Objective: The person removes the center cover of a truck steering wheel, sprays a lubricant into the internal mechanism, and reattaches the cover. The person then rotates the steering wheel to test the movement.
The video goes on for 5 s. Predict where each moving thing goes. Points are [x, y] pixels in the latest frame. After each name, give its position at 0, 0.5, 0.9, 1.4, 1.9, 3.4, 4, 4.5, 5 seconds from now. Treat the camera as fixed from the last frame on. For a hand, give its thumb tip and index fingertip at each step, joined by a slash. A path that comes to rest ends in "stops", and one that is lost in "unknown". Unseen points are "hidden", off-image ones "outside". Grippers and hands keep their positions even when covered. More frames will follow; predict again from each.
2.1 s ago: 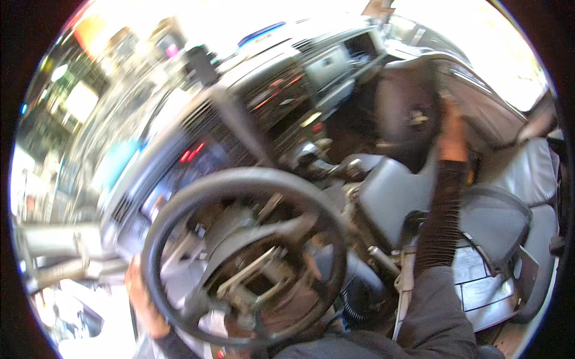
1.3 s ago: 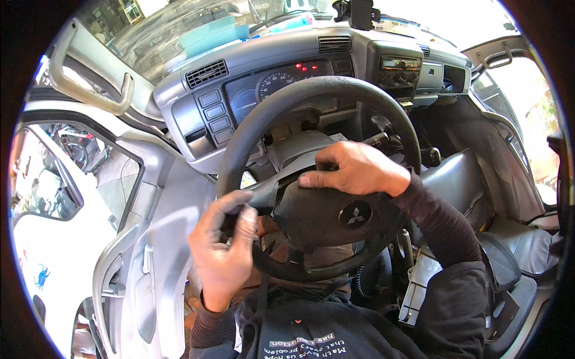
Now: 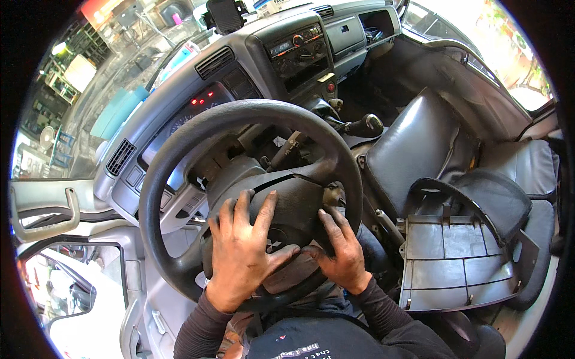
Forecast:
black steering wheel center cover with Mitsubishi logo: [271, 217] [270, 221] [269, 222] [270, 220] [258, 225] [251, 229] [249, 225] [246, 227] [246, 228]
left hand: [290, 251]/[270, 195] [283, 272]/[276, 211] [276, 274]/[273, 206] [275, 270]/[269, 204] [279, 268]/[264, 202] [149, 269]/[143, 260] [241, 263]/[240, 251] [228, 264]/[225, 252] [215, 242]/[210, 222]
right hand: [306, 251]/[322, 212] [311, 251]/[325, 209] [314, 252]/[326, 212] [332, 226]/[347, 198] [260, 157]/[272, 157] [212, 303]/[197, 287] [262, 220]/[264, 201] [250, 175]/[267, 176] [233, 177]/[254, 184]

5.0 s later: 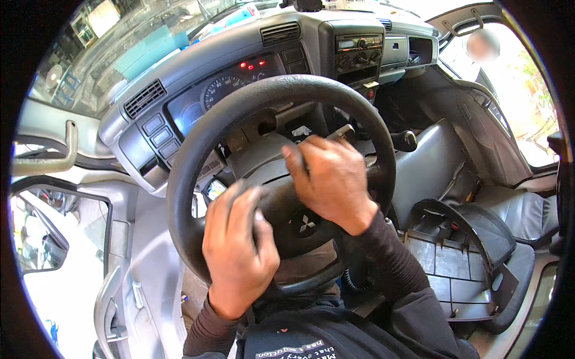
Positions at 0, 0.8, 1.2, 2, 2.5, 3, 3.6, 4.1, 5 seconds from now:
black steering wheel center cover with Mitsubishi logo: [292, 208] [295, 208] [305, 211] [284, 218] [294, 217] [294, 211] [293, 208] [294, 210] [288, 211]
left hand: [254, 217]/[259, 193] [311, 184]/[301, 197] [275, 175]/[279, 200] [230, 224]/[166, 159] [200, 210]/[169, 170] [205, 178]/[189, 125] [208, 171]/[197, 115] [203, 173]/[189, 122] [198, 189]/[177, 136]
right hand: [288, 152]/[302, 165] [305, 160]/[313, 166] [361, 151]/[349, 170] [263, 175]/[277, 173] [230, 198]/[237, 191] [238, 272]/[224, 256] [232, 281]/[220, 264] [262, 292]/[245, 276] [314, 204]/[322, 184]

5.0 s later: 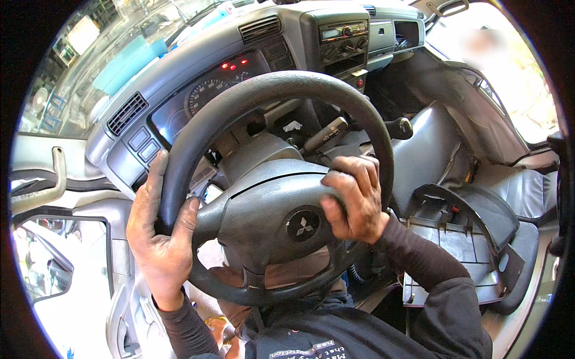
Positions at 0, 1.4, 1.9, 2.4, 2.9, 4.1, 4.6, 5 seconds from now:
black steering wheel center cover with Mitsubishi logo: [286, 214] [290, 209] [289, 209] [301, 204] [302, 199] [296, 205] [288, 209] [289, 206]
left hand: [190, 203]/[161, 151] [191, 228]/[154, 195] [191, 229]/[153, 198] [286, 233]/[301, 206] [289, 205]/[302, 185] [258, 211]/[265, 200] [316, 217]/[328, 202] [276, 220]/[282, 203]
right hand: [312, 204]/[318, 183] [343, 217]/[358, 198] [338, 204]/[339, 192] [344, 189]/[333, 180] [341, 188]/[332, 181] [339, 214]/[351, 192] [328, 184]/[345, 163] [316, 186]/[323, 177]

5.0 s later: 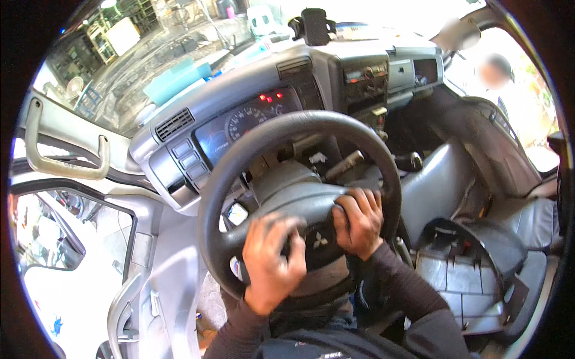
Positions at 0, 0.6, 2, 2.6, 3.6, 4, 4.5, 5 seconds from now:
blue-handled screwdriver: hidden hidden hidden hidden hidden hidden [351, 300] [364, 295]
left hand: [295, 232]/[301, 217] [288, 231]/[298, 215] [352, 245]/[349, 199] [297, 288]/[271, 260] [283, 275]/[247, 244] [271, 283]/[242, 245] [271, 282]/[239, 245] [314, 261]/[312, 213]
right hand: [332, 209]/[339, 202] [293, 195]/[307, 196] [363, 223]/[360, 222] [335, 261]/[337, 251] [322, 259]/[304, 259] [386, 247]/[374, 244] [357, 304]/[362, 299] [355, 302]/[365, 298]

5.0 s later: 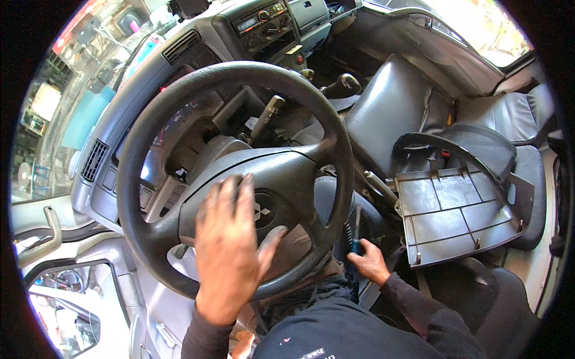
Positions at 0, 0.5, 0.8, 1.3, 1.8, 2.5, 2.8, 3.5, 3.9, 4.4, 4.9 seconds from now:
black steering wheel center cover with Mitsubishi logo: [252, 197] [253, 206] [238, 213] [248, 211] [248, 207] [254, 212] [255, 216] [284, 225] [347, 237] [334, 269] [327, 268]
blue-handled screwdriver: [357, 242] [361, 150] [332, 86] [91, 232] [88, 245] [75, 246] [82, 239] outside [378, 144] [389, 187] [397, 194]
left hand: [269, 234]/[239, 184] [290, 197]/[251, 167] [261, 264]/[213, 249] [245, 240]/[196, 239] [247, 234]/[201, 236] [246, 236]/[205, 237] [247, 238]/[205, 239] [297, 266]/[251, 255] [324, 309]/[305, 295] [298, 326]/[291, 324] [292, 319]/[272, 311]
right hand: [349, 254]/[358, 245] [384, 182]/[386, 141] [365, 9]/[310, 2] [38, 177]/[68, 209] [41, 204]/[82, 230] [66, 267]/[79, 249] [69, 260]/[86, 241] unknown

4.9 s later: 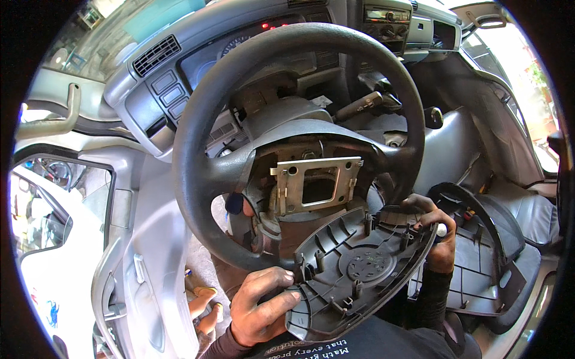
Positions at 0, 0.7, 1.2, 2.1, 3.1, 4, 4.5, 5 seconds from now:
black steering wheel center cover with Mitsubishi logo: [361, 269] [363, 267] [360, 267] [361, 273] [333, 286] [331, 287] [329, 286] [333, 283]
blue-handled screwdriver: [438, 231] [438, 228] [438, 230] [441, 231] [386, 212] [374, 193] [375, 187] [376, 187]
left hand: [304, 306]/[301, 294] [296, 303]/[303, 292] [297, 301]/[296, 286] [315, 316]/[303, 292] [291, 319]/[271, 294] stops
right hand: [410, 244]/[417, 228] [413, 236]/[417, 226] [413, 241]/[416, 229] [417, 249]/[426, 229] [369, 218]/[376, 193] [365, 201]/[373, 175] [367, 194]/[375, 169] [368, 195]/[376, 170]

